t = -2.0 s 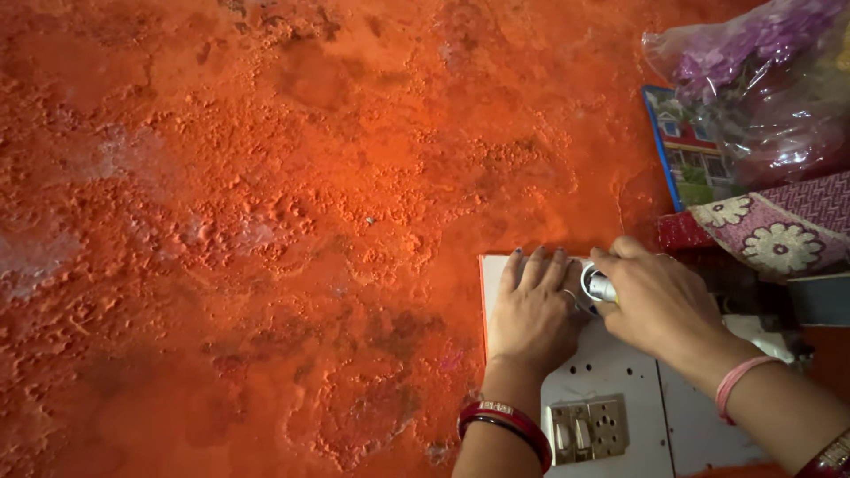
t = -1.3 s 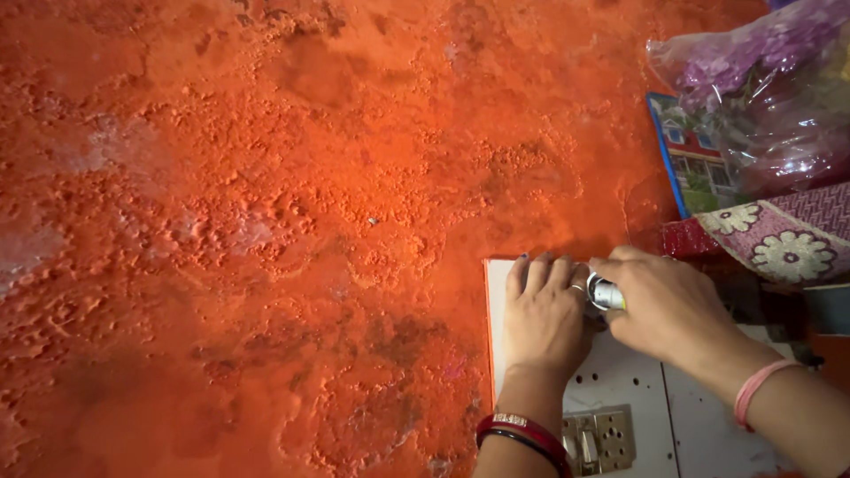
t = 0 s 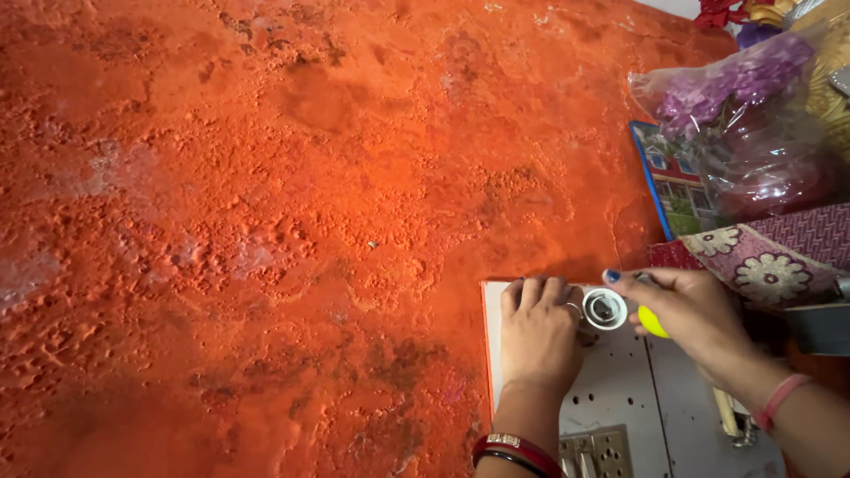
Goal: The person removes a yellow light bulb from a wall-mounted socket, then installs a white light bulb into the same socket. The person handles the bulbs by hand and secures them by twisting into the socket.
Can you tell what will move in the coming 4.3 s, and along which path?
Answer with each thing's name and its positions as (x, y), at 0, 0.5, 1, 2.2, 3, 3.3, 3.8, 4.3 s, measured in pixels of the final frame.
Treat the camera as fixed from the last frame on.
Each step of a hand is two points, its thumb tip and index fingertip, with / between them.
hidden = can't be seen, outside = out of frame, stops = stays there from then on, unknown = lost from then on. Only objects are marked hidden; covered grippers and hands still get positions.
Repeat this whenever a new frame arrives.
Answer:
small yellow light bulb: (652, 316) (643, 315) (650, 317) (643, 322) (611, 296) (598, 298) (601, 288) (608, 287)
left hand: (575, 324)/(573, 294) (573, 323)/(572, 297) (570, 332)/(572, 292) (575, 340)/(569, 285) (580, 339)/(568, 291) (578, 332)/(569, 295) (597, 346)/(570, 294) (590, 344)/(568, 300)
right hand: (618, 286)/(612, 289) (610, 282)/(620, 302) (614, 275)/(616, 298) (588, 325)/(596, 306) (583, 342)/(588, 294) (586, 345)/(593, 318) (591, 334)/(609, 319) (589, 337)/(600, 316)

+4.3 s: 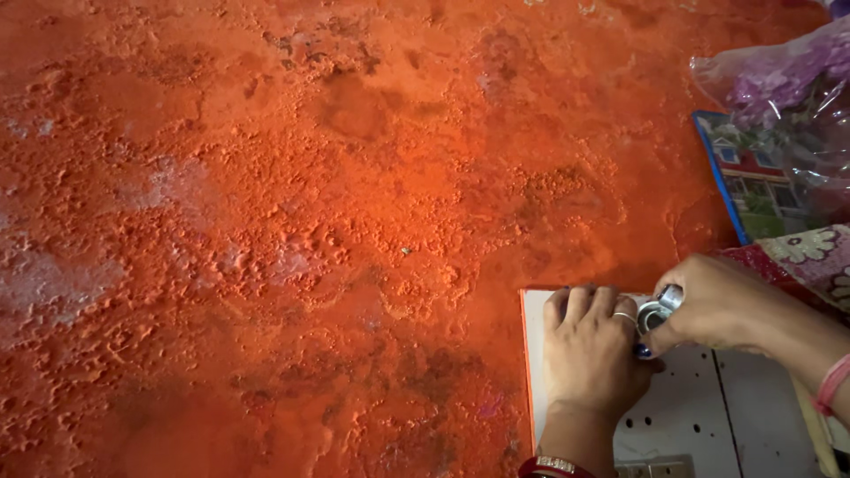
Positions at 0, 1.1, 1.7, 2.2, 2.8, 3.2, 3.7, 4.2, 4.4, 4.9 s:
small yellow light bulb: (673, 297) (645, 308) (651, 312) (700, 325) (730, 329) (705, 318) (697, 323) (718, 327) (709, 320) (674, 317)
left hand: (652, 362)/(626, 312) (644, 349)/(630, 299) (623, 363)/(628, 316) (618, 353)/(624, 299) (620, 354)/(626, 298) (618, 353)/(627, 297) (618, 356)/(626, 300) (618, 351)/(626, 299) (620, 352)/(627, 300) (623, 358)/(627, 299)
right hand: (652, 354)/(665, 330) (665, 348)/(666, 320) (667, 338)/(661, 325) (670, 340)/(688, 304) (696, 349)/(715, 315) (690, 333)/(702, 295) (728, 349)/(674, 306) (695, 348)/(710, 293) (691, 345)/(698, 282) (676, 339)/(671, 278)

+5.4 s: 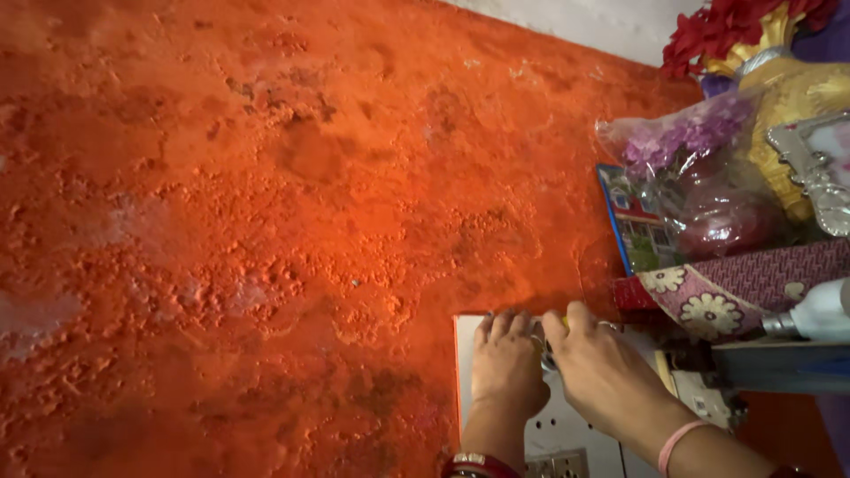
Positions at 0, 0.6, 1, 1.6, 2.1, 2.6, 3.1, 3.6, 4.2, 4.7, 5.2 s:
small yellow light bulb: (563, 325) (562, 334) (563, 339) (561, 340) (562, 340) (558, 338) (564, 351) (573, 344) (565, 341) (562, 342) (586, 343)
left hand: (530, 372)/(533, 335) (542, 373)/(536, 324) (550, 363)/(543, 334) (550, 359)/(542, 339) (553, 365)/(543, 336) (552, 365)/(541, 336) (548, 358)/(539, 331) (544, 366)/(539, 333) (543, 370)/(536, 330) (545, 367)/(538, 329) (538, 358)/(538, 325)
right hand: (566, 354)/(557, 331) (575, 366)/(545, 322) (563, 366)/(550, 325) (554, 355)/(558, 318) (559, 355)/(561, 327) (556, 356)/(566, 329) (550, 364)/(567, 334) (561, 366)/(561, 318) (566, 360)/(571, 339) (561, 358)/(574, 344) (588, 358)/(563, 318)

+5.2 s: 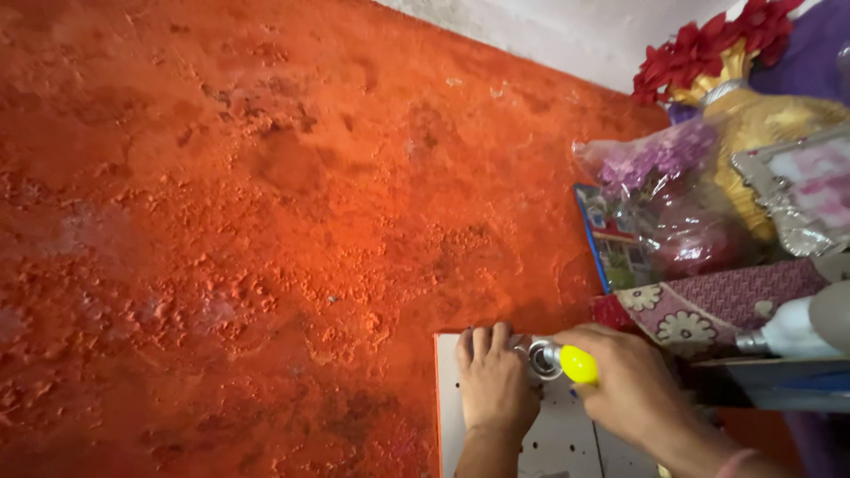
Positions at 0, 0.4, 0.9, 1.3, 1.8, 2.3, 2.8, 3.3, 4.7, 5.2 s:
small yellow light bulb: (575, 362) (592, 373) (602, 378) (615, 369) (645, 371) (649, 386) (635, 366) (621, 353) (571, 353) (549, 352)
left hand: (525, 378)/(524, 344) (520, 391)/(521, 341) (521, 371)/(521, 344) (550, 355)/(560, 363) (577, 364)/(576, 346) (588, 390)/(592, 363) (575, 365)/(580, 352) (527, 358)/(523, 329) (526, 361)/(528, 343) (528, 363)/(530, 342)
right hand: (577, 378)/(551, 337) (588, 400)/(570, 349) (596, 407)/(583, 352) (615, 394)/(595, 338) (633, 397)/(621, 333) (650, 390)/(630, 371) (646, 365)/(616, 364) (611, 374)/(622, 322) (572, 367)/(574, 325) (573, 364)/(562, 350)

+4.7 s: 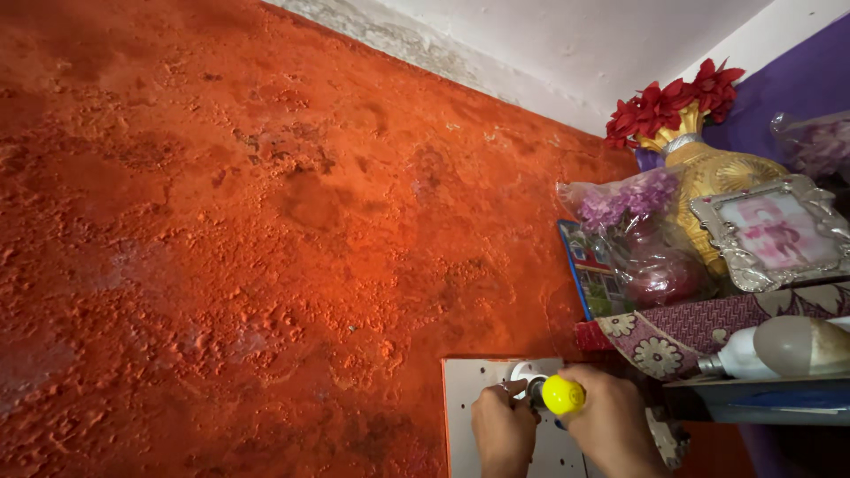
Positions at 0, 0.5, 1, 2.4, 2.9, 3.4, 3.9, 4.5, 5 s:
small yellow light bulb: (560, 394) (543, 395) (534, 406) (537, 406) (534, 409) (537, 405) (536, 413) (574, 407) (573, 404)
left hand: (520, 402)/(521, 384) (523, 404)/(523, 383) (531, 409)/(534, 393) (535, 407)/(531, 397) (536, 407)/(529, 400) (530, 400)/(530, 394) (528, 411)/(527, 390) (509, 420)/(510, 359) (534, 401)/(542, 394)
right hand: (562, 407)/(563, 369) (563, 406)/(554, 393) (557, 417)/(547, 404) (552, 422)/(547, 398) (553, 425)/(545, 398) (546, 423)/(543, 393) (543, 434)/(541, 394) (573, 423)/(570, 381) (566, 417)/(566, 392)

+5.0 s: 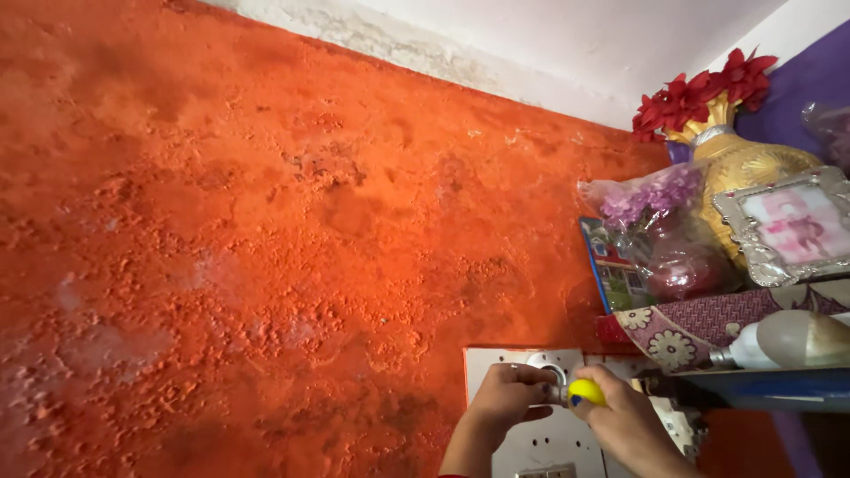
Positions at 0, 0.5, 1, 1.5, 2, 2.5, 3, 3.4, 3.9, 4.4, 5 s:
small yellow light bulb: (582, 393) (584, 391) (573, 395) (597, 397) (577, 391) (568, 382) (553, 380) (548, 380) (552, 383) (553, 381) (548, 387)
left hand: (546, 389)/(555, 384) (547, 391)/(550, 378) (537, 380)/(544, 384) (511, 383)/(515, 381) (526, 403)/(527, 357) (540, 388)/(550, 368) (542, 391)/(547, 376) (546, 391)/(549, 374) (546, 393)/(547, 375) (544, 389)/(547, 372) (538, 386)/(542, 372)
right hand: (575, 404)/(577, 383) (571, 408)/(579, 382) (566, 421)/(573, 376) (587, 408)/(599, 382) (569, 407)/(586, 378) (560, 391)/(574, 377) (548, 392)/(566, 379) (544, 391)/(563, 384) (552, 398)/(567, 386) (545, 392)/(570, 384) (547, 403)/(559, 384)

